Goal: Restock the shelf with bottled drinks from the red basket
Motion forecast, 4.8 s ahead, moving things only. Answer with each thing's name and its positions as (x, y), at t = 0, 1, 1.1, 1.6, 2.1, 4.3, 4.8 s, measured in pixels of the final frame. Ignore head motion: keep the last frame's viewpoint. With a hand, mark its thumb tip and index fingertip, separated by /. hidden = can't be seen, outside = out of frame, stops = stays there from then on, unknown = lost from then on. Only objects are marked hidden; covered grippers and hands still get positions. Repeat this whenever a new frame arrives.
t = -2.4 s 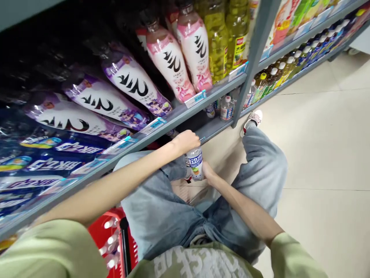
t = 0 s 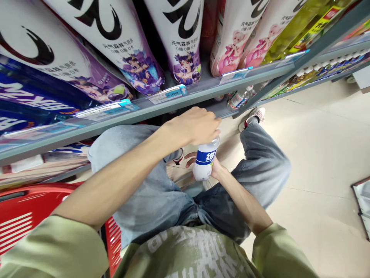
clear drink bottle with blue and white label: (205, 158) (205, 151) (206, 152) (211, 169) (201, 154) hidden (230, 103)
left hand: (218, 132)/(213, 127) (222, 132)/(213, 127) (223, 133)/(213, 127) (230, 136)/(217, 134) (220, 134)/(214, 130) unknown
right hand: (200, 148)/(188, 157) (205, 147)/(197, 149) (205, 147)/(196, 150) (190, 164)/(193, 190) (200, 149)/(192, 152) (206, 142)/(204, 141) (202, 143)/(200, 142)

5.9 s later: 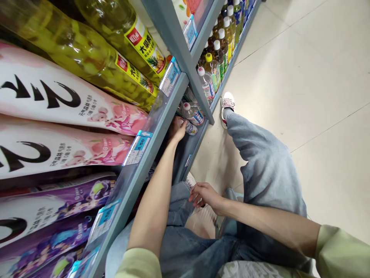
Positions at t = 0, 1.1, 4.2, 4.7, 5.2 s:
left hand: (186, 122)/(183, 121) (218, 200)/(218, 189) unknown

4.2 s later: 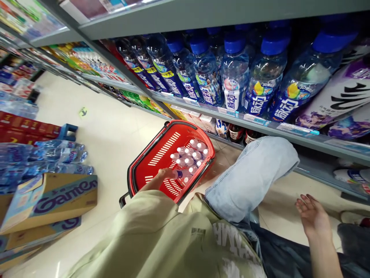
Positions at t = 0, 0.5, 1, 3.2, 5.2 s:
clear drink bottle with blue and white label: hidden (169, 174) (199, 151) (307, 200) (311, 202)
right hand: (307, 199)/(308, 197) (311, 199)/(310, 197) (333, 207)/(330, 203) (308, 194)/(296, 186) (288, 187)/(284, 199)

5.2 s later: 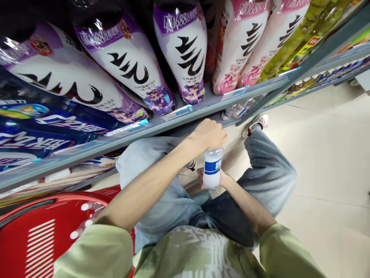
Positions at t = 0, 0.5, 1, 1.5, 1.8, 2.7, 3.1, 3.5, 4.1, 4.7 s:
clear drink bottle with blue and white label: (213, 165) (212, 160) (216, 164) (215, 164) (214, 164) (215, 164) (212, 163) (210, 161) (206, 159) (207, 156)
left hand: (226, 135)/(217, 138) (223, 130)/(214, 132) (225, 131)/(216, 134) (223, 133)/(216, 134) (224, 132)/(216, 134) (224, 133)/(216, 135) (223, 134)/(215, 135) (224, 132)/(216, 133) (219, 134)/(213, 134) (218, 135)/(213, 135)
right hand: (200, 164)/(203, 176) (208, 155)/(202, 165) (207, 160)/(204, 181) (205, 160)/(204, 180) (206, 161)/(204, 181) (203, 163)/(202, 179) (206, 160)/(201, 173) (208, 157)/(201, 163) (212, 166)/(202, 160) (200, 170)/(202, 158)

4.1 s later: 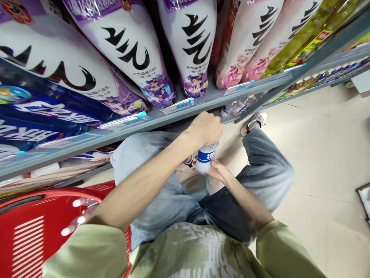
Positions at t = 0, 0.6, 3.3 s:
left hand: (221, 130)/(214, 130) (219, 131)/(213, 132) (214, 170)/(220, 167)
right hand: (211, 162)/(201, 157) (199, 166)/(201, 154) (177, 124)/(182, 121)

